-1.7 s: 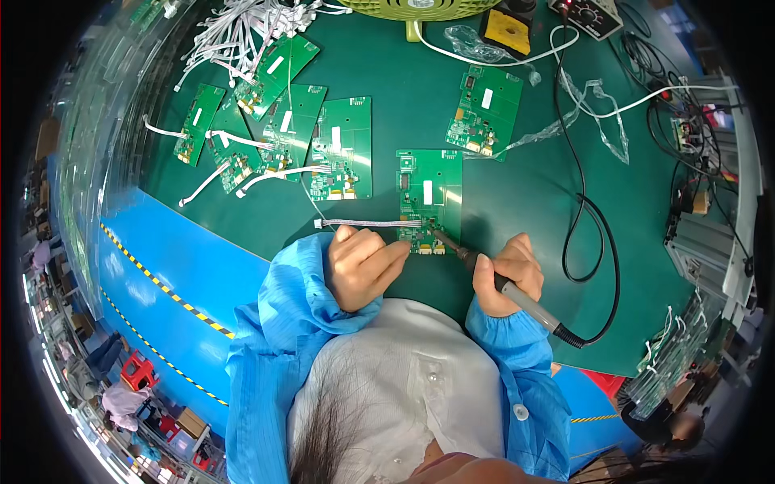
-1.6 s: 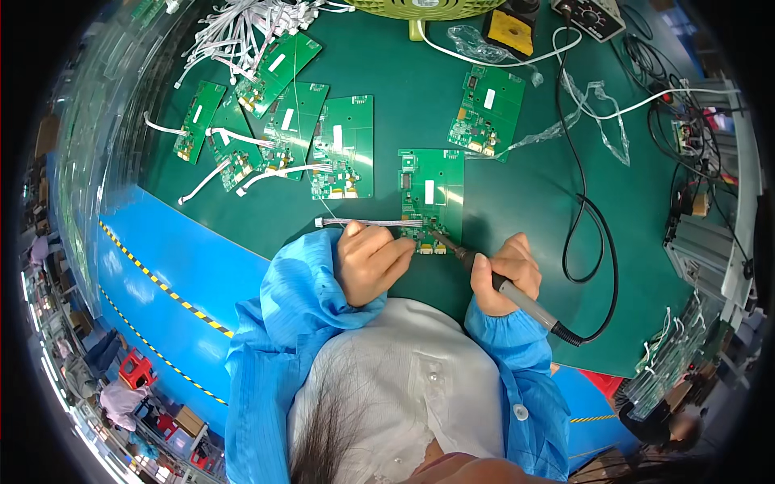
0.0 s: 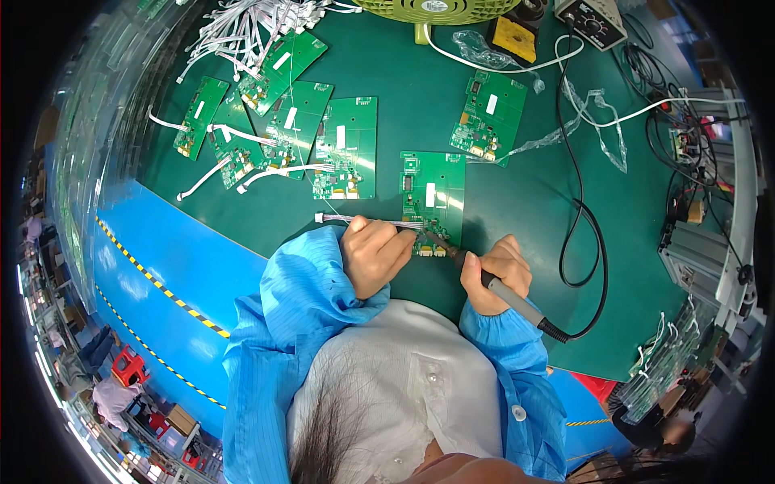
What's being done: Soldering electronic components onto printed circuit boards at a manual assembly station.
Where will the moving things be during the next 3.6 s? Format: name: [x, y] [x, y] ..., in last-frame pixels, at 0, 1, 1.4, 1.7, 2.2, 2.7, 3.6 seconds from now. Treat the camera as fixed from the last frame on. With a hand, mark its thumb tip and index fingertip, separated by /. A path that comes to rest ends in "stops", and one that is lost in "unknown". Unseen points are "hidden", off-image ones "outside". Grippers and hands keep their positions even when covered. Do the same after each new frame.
soldering iron with grey handle: [489, 281] [500, 276] [505, 274] [498, 275] [484, 281] [482, 279] [510, 281]
white cable with connector: [367, 220] [412, 219] hidden hidden hidden hidden hidden
thin solder wire: [325, 194] [278, 195] stops

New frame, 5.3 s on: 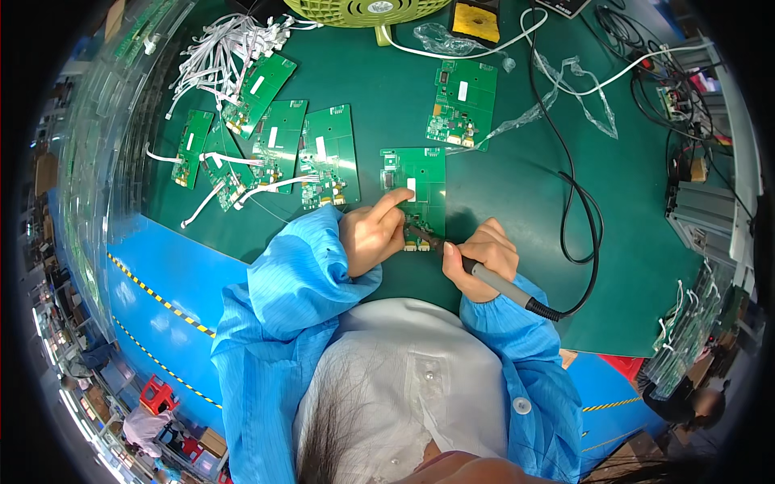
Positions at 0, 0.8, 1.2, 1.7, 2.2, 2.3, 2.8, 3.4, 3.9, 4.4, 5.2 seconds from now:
soldering iron with grey handle: hidden [541, 248] [537, 245] [532, 242] [535, 240] [536, 242] [548, 250] [580, 244] stops
green circuit board: [413, 197] [413, 197] [413, 197] [413, 197] [413, 197] [413, 197] [401, 194] [376, 189] [380, 191] [384, 192] [388, 198]
white cable with connector: hidden hidden [396, 221] [397, 218] [399, 215] [395, 216] [380, 224] [380, 262] stops

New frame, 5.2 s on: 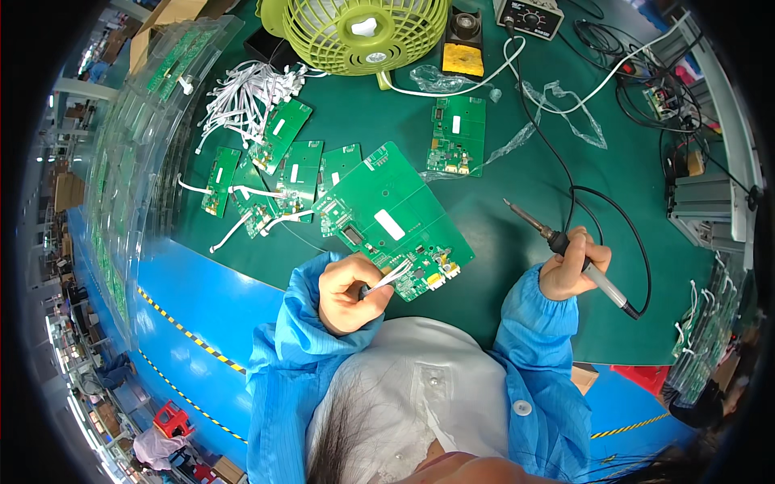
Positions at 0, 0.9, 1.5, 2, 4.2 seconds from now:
soldering iron with grey handle: [568, 250] [565, 250] [534, 276] [505, 298] [513, 284]
green circuit board: [392, 220] [424, 232] stops
white cable with connector: [389, 278] [397, 261] hidden hidden hidden
left hand: [387, 288]/[378, 291] [387, 267]/[389, 262] [407, 262]/[414, 258] [408, 262]/[414, 256] [414, 263]/[416, 258]

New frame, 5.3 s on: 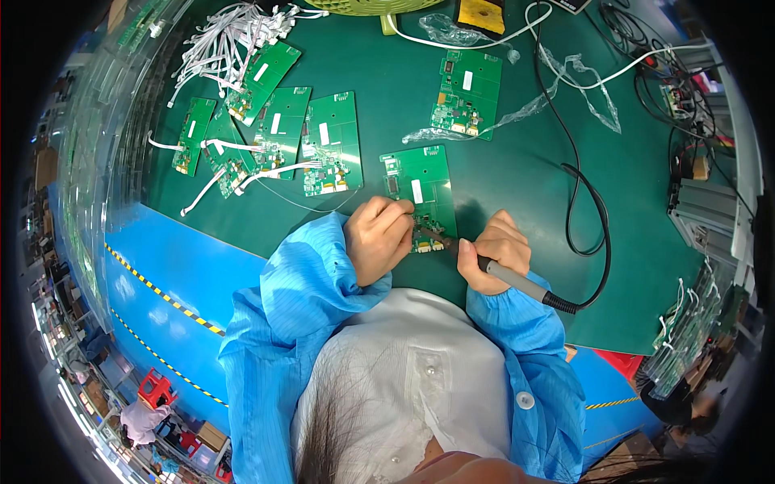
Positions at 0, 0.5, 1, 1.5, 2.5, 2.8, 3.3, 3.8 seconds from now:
soldering iron with grey handle: [487, 264] [527, 249] [517, 222] [464, 226] [442, 220] [441, 220] [452, 219] [441, 219]
right hand: [462, 238]/[474, 252] [515, 231]/[528, 243] [513, 231]/[520, 210] [436, 237]/[442, 225] [429, 231]/[419, 218] stops

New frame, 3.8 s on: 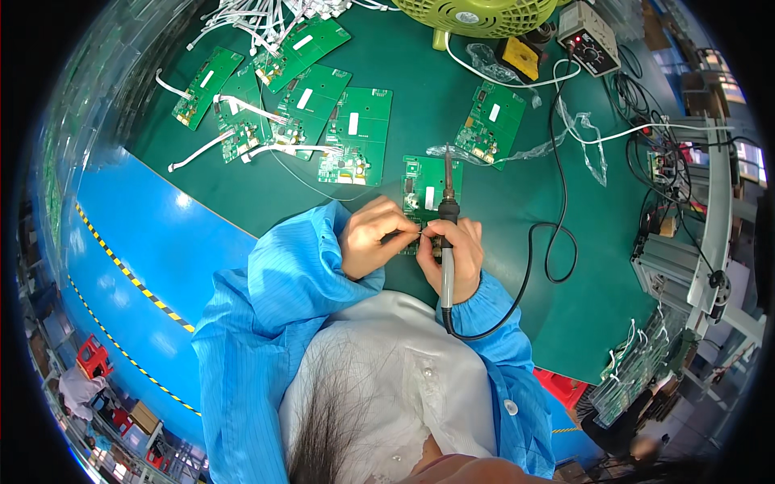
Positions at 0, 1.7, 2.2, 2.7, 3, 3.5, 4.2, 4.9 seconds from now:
soldering iron with grey handle: [448, 231] [449, 230] [445, 229] [447, 228] [444, 228] [443, 231] [504, 256] [502, 263]
right hand: [430, 238]/[432, 224] [431, 238]/[435, 221] [428, 240]/[432, 221] [431, 240]/[435, 219] [428, 241]/[432, 218] [431, 239]/[431, 226] [474, 251]/[492, 240] [483, 242]/[501, 256]

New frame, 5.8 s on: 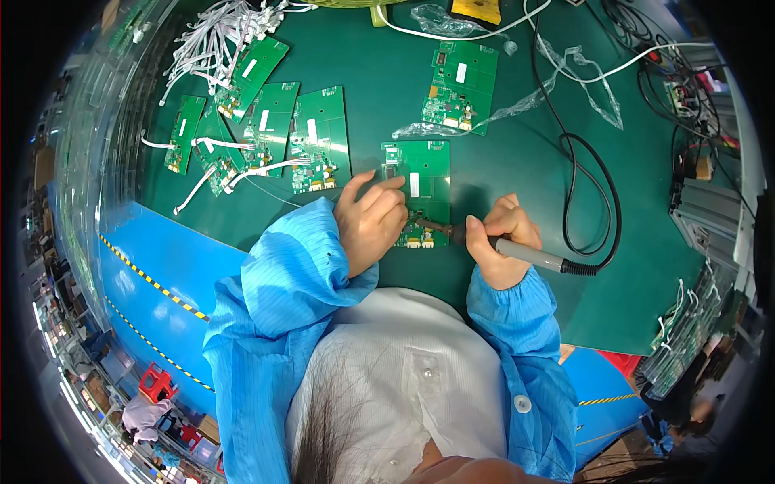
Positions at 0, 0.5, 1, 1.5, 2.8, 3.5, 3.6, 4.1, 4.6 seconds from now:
soldering iron with grey handle: [492, 243] [488, 243] [484, 243] [531, 237] [547, 227] [601, 6] outside [636, 129] [514, 256]
white cable with connector: hidden hidden hidden hidden [385, 216] [349, 217] stops

